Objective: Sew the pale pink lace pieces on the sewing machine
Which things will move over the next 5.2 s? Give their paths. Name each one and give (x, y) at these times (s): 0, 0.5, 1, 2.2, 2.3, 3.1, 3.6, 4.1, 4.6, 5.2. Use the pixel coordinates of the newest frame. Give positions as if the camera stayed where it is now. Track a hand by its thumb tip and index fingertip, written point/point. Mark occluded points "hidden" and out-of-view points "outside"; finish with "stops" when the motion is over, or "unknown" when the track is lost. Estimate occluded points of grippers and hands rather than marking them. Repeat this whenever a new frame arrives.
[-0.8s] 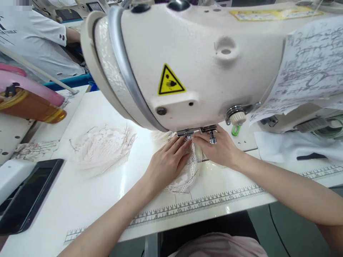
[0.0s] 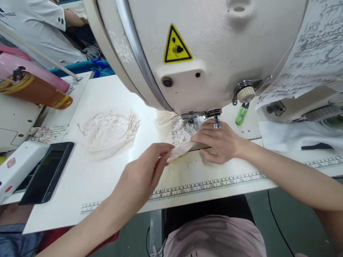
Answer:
pale pink lace piece: (181, 141) (184, 134) (183, 130) (182, 129) (182, 129) (180, 129) stops
left hand: (169, 158)/(173, 154) (186, 148)/(187, 151) (186, 150)/(191, 147) (188, 147)/(195, 140) (188, 147)/(195, 140) (181, 142)/(184, 138) (181, 141)/(185, 133) (185, 142)/(190, 130) (187, 140)/(191, 128) (183, 139)/(187, 137)
right hand: (202, 147)/(195, 142) (200, 145)/(197, 144) (196, 145)/(194, 147) (200, 135)/(198, 137) (200, 135)/(197, 137) (194, 140)/(187, 143) (196, 137)/(188, 139) (198, 133)/(194, 135) (199, 128)/(196, 133) (200, 133)/(190, 137)

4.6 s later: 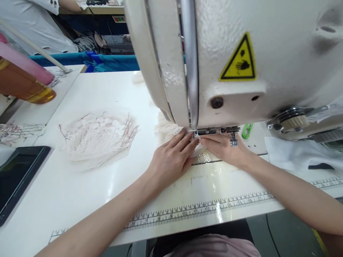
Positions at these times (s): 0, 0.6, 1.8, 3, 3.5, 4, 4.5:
pale pink lace piece: (185, 136) (187, 137) (187, 135) (186, 136) (186, 147) (186, 141) (183, 130)
left hand: (193, 152)/(198, 139) (190, 152)/(194, 149) (189, 154)/(197, 140) (194, 153)/(198, 138) (197, 160)/(196, 146) (190, 149)/(193, 144) (188, 139)/(188, 134)
right hand: (208, 141)/(203, 145) (207, 145)/(195, 148) (205, 148)/(198, 152) (209, 137)/(203, 142) (205, 157)/(198, 155) (200, 165)/(192, 164) (204, 166)/(199, 166)

